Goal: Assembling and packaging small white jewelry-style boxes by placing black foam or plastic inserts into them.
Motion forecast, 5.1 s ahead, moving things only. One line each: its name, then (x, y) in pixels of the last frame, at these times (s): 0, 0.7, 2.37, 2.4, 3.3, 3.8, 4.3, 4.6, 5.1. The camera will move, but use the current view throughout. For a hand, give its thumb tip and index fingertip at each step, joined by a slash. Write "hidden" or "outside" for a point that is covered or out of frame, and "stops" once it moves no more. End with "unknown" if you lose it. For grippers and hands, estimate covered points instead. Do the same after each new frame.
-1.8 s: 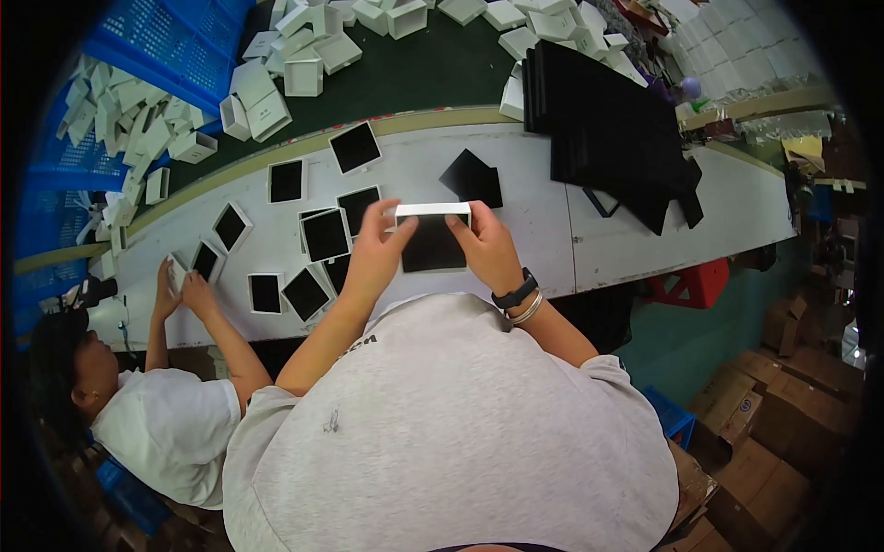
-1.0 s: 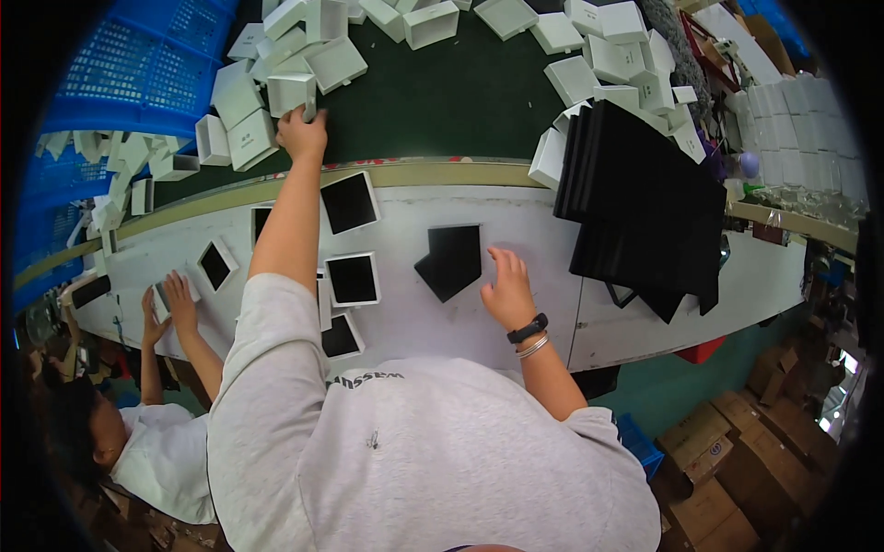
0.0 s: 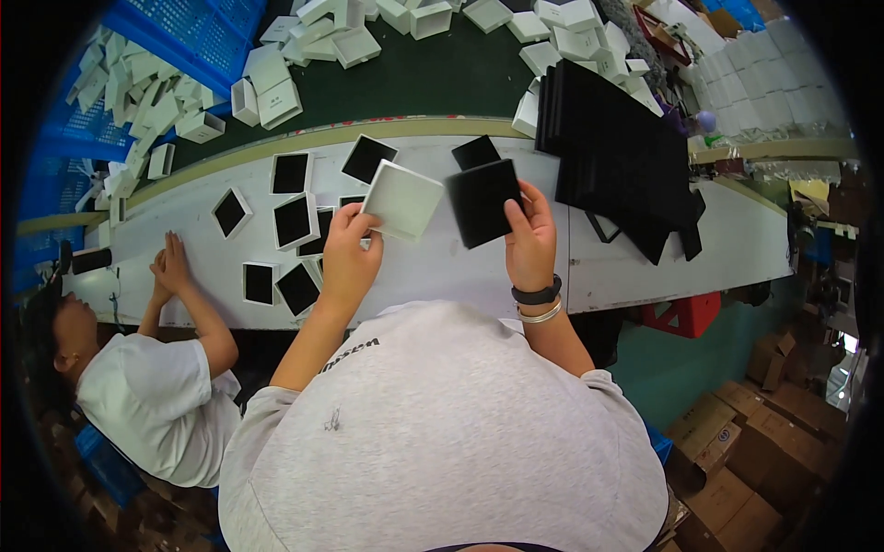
white box tray: (402, 200) (454, 256) (321, 229) stops
black foam insert: (483, 203) (455, 251) (321, 229) stops
black foam insert: (475, 153) (475, 153) (489, 196) (488, 196) (485, 193) (429, 145) (420, 219) (414, 249) (394, 214)
white box sleeve: (267, 72) (267, 72) (283, 100) (282, 100) (222, 188) stops
white box tray: hidden hidden (269, 72) (269, 72) (289, 60) (403, 163) (415, 210) (410, 238) (391, 214)
left hand: (371, 234)/(375, 224) (431, 258)/(406, 227) (292, 108)/(256, 126) (295, 109)/(255, 126) (293, 62)/(290, 57) (367, 169)/(396, 144) (406, 211)/(401, 188) (380, 217)/(379, 201) (399, 248)/(358, 179)
right hand: (505, 202)/(512, 180) (463, 230)/(477, 212) (494, 198)/(498, 189) (493, 199)/(497, 190) (494, 192)/(498, 187) (448, 145)/(448, 123) (441, 219)/(448, 171) (429, 237)/(435, 209) (424, 239)/(417, 219)

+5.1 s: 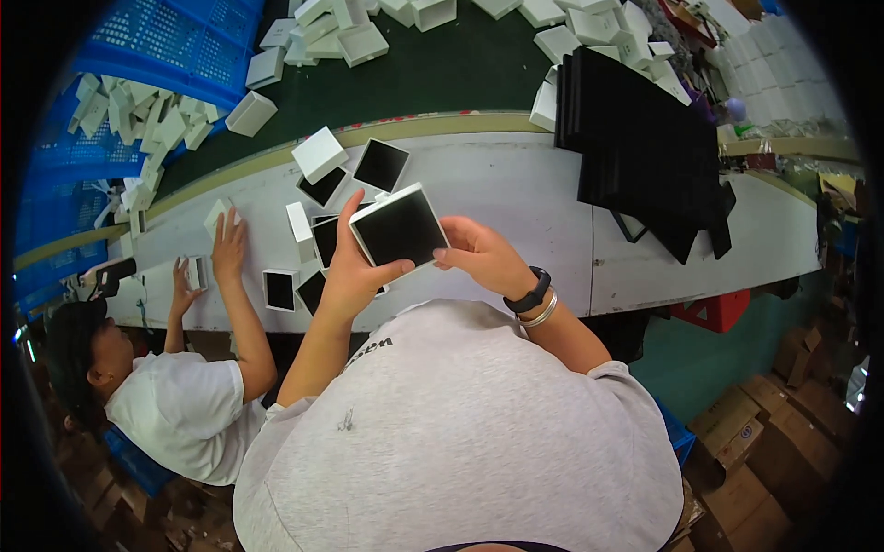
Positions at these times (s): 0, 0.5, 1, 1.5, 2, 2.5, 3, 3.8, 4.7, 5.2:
white box tray: (363, 43) (363, 43) (362, 46) (502, 144) (479, 194) (479, 220) (450, 244) hidden hidden (321, 197)
black foam insert: hidden hidden hidden (593, 138) (493, 189) (484, 227) (453, 240) hidden hidden (321, 197)
white box tray: hidden hidden hidden hidden hidden hidden hidden (333, 30) (378, 51) (442, 176)
black foam insert: hidden hidden hidden hidden hidden hidden hidden hidden (600, 81) (463, 185)
left hand: (409, 264)/(364, 193) (396, 267)/(384, 200) (356, 56)/(346, 73) (490, 169)/(486, 166) (469, 196)/(456, 178) (478, 230)/(459, 204) (424, 225)/(431, 216) (315, 119)/(286, 98) (376, 58)/(355, 48) (441, 229)/(420, 167)
right hand: (435, 254)/(428, 230) (424, 265)/(425, 239) (575, 126)/(610, 99) (600, 128)/(620, 114) (502, 163)/(511, 140) (500, 196)/(490, 172) (465, 250)/(468, 222) (579, 86)/(614, 67) (610, 109)/(622, 91) (470, 241)/(456, 217)

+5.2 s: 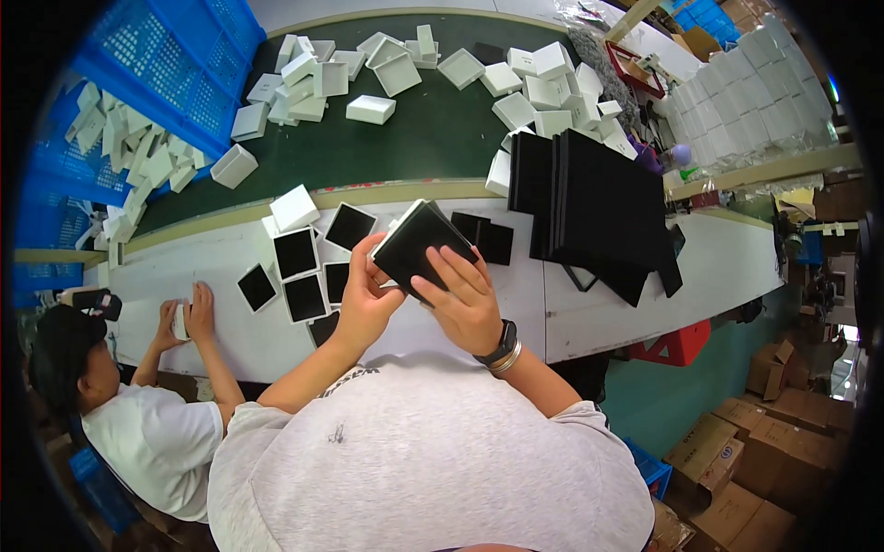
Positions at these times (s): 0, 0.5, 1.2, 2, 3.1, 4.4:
white box tray: (403, 241) (405, 300) (402, 323) (329, 332) stops
black foam insert: (421, 250) (409, 315) (406, 348) hidden hidden hidden
black foam inserts: hidden (500, 306) (474, 407) hidden hidden hidden
white box tray: (370, 109) (370, 109) (370, 109) (370, 109) (365, 118) (420, 285)
left hand: (402, 289)/(385, 234) (408, 327)/(382, 286) (409, 379)/(376, 300) (339, 284)/(335, 251) (378, 133)/(346, 108) (369, 305)/(419, 290)
right hand: (427, 299)/(415, 278) (536, 323)/(528, 306) (438, 369)/(440, 343) (533, 516)/(558, 536) (583, 323)/(586, 343) (424, 348)/(412, 329)

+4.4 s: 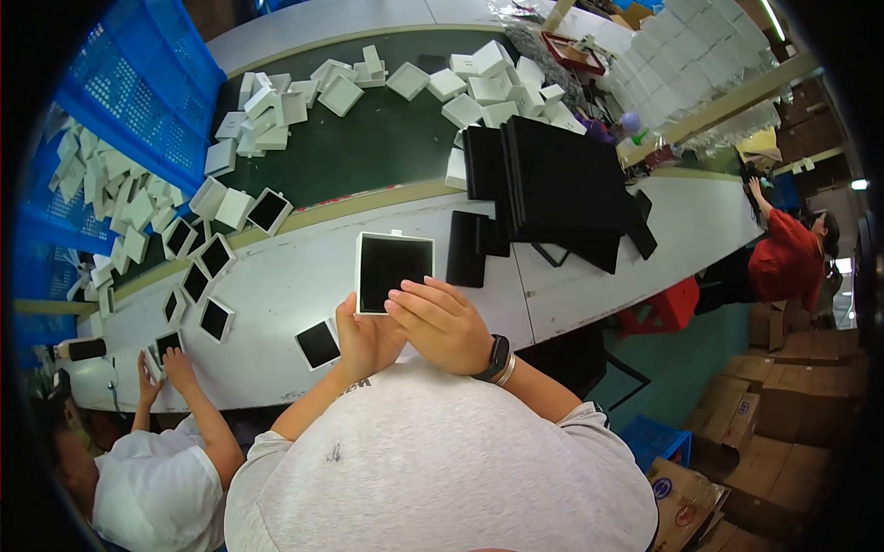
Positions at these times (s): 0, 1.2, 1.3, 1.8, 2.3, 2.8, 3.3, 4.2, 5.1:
black foam strip: (467, 250) (467, 250) (467, 250) (467, 250) (467, 250) (467, 250) (455, 282) (372, 287) (379, 323)
white box tray: (395, 272) (250, 328) stops
black foam insert: (395, 272) (250, 329) stops
white box tray: (291, 108) (288, 118) (299, 122) (355, 269) (377, 315) (381, 309) (328, 297) (259, 279) (259, 279)
black foam insert: (495, 237) (470, 247) (466, 246) (361, 266) (383, 322) (384, 311) (332, 301) (266, 286) (266, 286)
white box tray: hidden hidden hidden (273, 133) (273, 133) (273, 133) (273, 133) (346, 265) (356, 303)
left hand: (350, 293)/(394, 273) (289, 124)/(272, 130) (289, 139)/(276, 141) (340, 272)/(342, 255) (374, 317)/(368, 291) (363, 304)/(365, 289) (293, 162)/(274, 143) (308, 274)/(339, 261) (350, 323)/(327, 282)
right hand: (405, 325)/(391, 305) (466, 278)/(468, 258) (463, 275)/(464, 256) (382, 311)/(358, 291) (393, 289)/(389, 259) (398, 308)/(391, 288) (459, 295)/(470, 270) (385, 265)/(387, 269) (380, 316)/(380, 301)

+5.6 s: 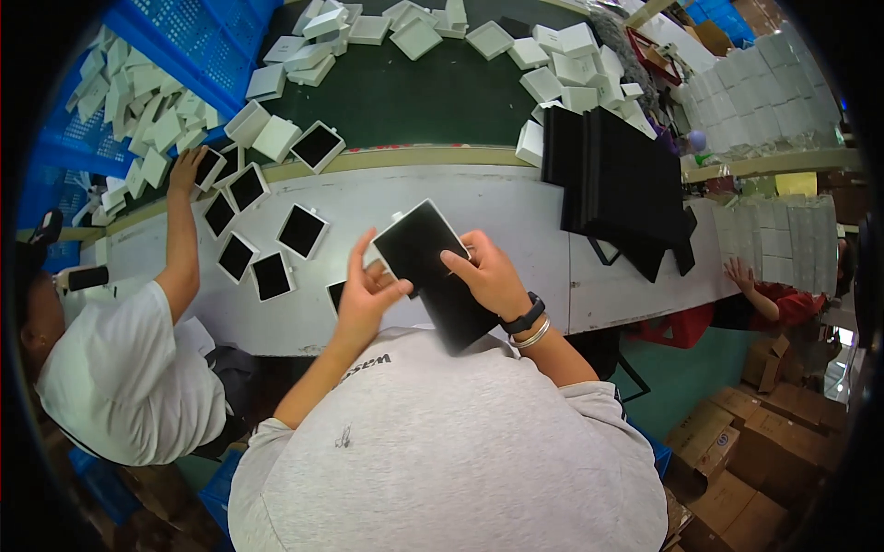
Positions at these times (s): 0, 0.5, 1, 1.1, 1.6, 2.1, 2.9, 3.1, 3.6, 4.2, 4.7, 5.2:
black foam strip: (439, 279) (456, 321) (493, 277) (502, 285) (521, 250) (480, 269) (476, 252) (477, 286) (448, 301) (403, 295) (331, 242) (331, 242)
white box tray: (420, 246) (413, 252) (300, 238) (287, 244) stops
white box tray: (416, 37) (416, 37) (416, 37) (416, 37) (384, 65) (378, 78) (470, 248) (474, 287) (447, 296) (403, 292) (332, 242) (332, 242)
white box tray: hidden hidden (410, 25) (410, 25) (410, 25) (410, 25) (410, 25) (410, 25) (410, 25) (410, 25) (410, 25) (460, 117)
left hand: (406, 286)/(374, 234) (402, 280)/(373, 223) (312, 204)/(297, 175) (376, 119)/(368, 89) (394, 90)/(392, 83) (394, 90)/(368, 60) (460, 271)/(469, 228) (474, 322)/(474, 259) (438, 274)/(438, 252) (390, 271)/(387, 259) (405, 74)/(391, 41) (453, 146)/(457, 105)
right hand: (439, 268)/(443, 255) (431, 282)/(431, 259) (487, 254)/(484, 251) (499, 272)/(492, 259) (534, 253)/(531, 233) (498, 262)/(494, 246) (499, 226)/(504, 216) (494, 270)/(500, 253) (485, 295)/(484, 267) (430, 314)/(441, 256) (550, 184)/(560, 146) (540, 203)/(545, 169)

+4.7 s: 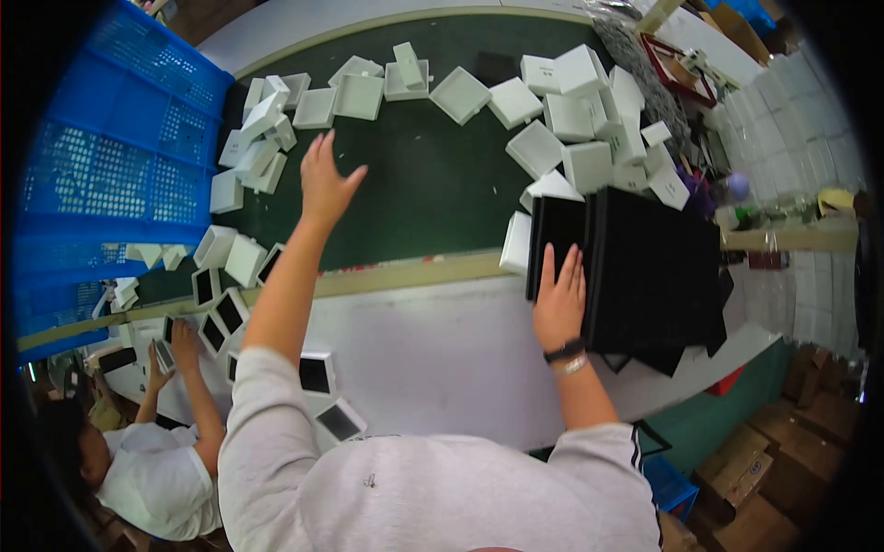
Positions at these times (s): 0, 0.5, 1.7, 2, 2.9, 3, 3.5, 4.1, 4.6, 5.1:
white box tray: (359, 95) (425, 225) (399, 480) (405, 485) (406, 476) (409, 467) (363, 409) (328, 369) stops
black foam insert: hidden (531, 301) (399, 501) (403, 497) (403, 493) (406, 484) (362, 414) (334, 374) stops
black foam insert: hidden hidden hidden (476, 461) (451, 453) (451, 442) (509, 287) (475, 265) (510, 298) (500, 312)
white printed box sleeve: (517, 243) (517, 243) (517, 243) (517, 243) (517, 243) (517, 243) (517, 243) (456, 310) (363, 257) (332, 297)
left hand: (356, 172)/(328, 135) (426, 255)/(423, 202) (387, 438)/(410, 437) (395, 450)/(403, 442) (400, 484)/(377, 434) (398, 472)/(382, 429) (347, 389)/(331, 361) (345, 337)/(325, 298) (356, 284)/(354, 272) (359, 199)/(347, 168)
right hand: (545, 291)/(554, 248) (524, 334)/(529, 294) (420, 490)/(396, 483) (463, 472)/(469, 453) (432, 475)/(432, 452) (425, 472)/(431, 452) (468, 328)/(495, 298) (483, 315)/(477, 289) (494, 329)/(496, 312) (480, 339)/(483, 319)

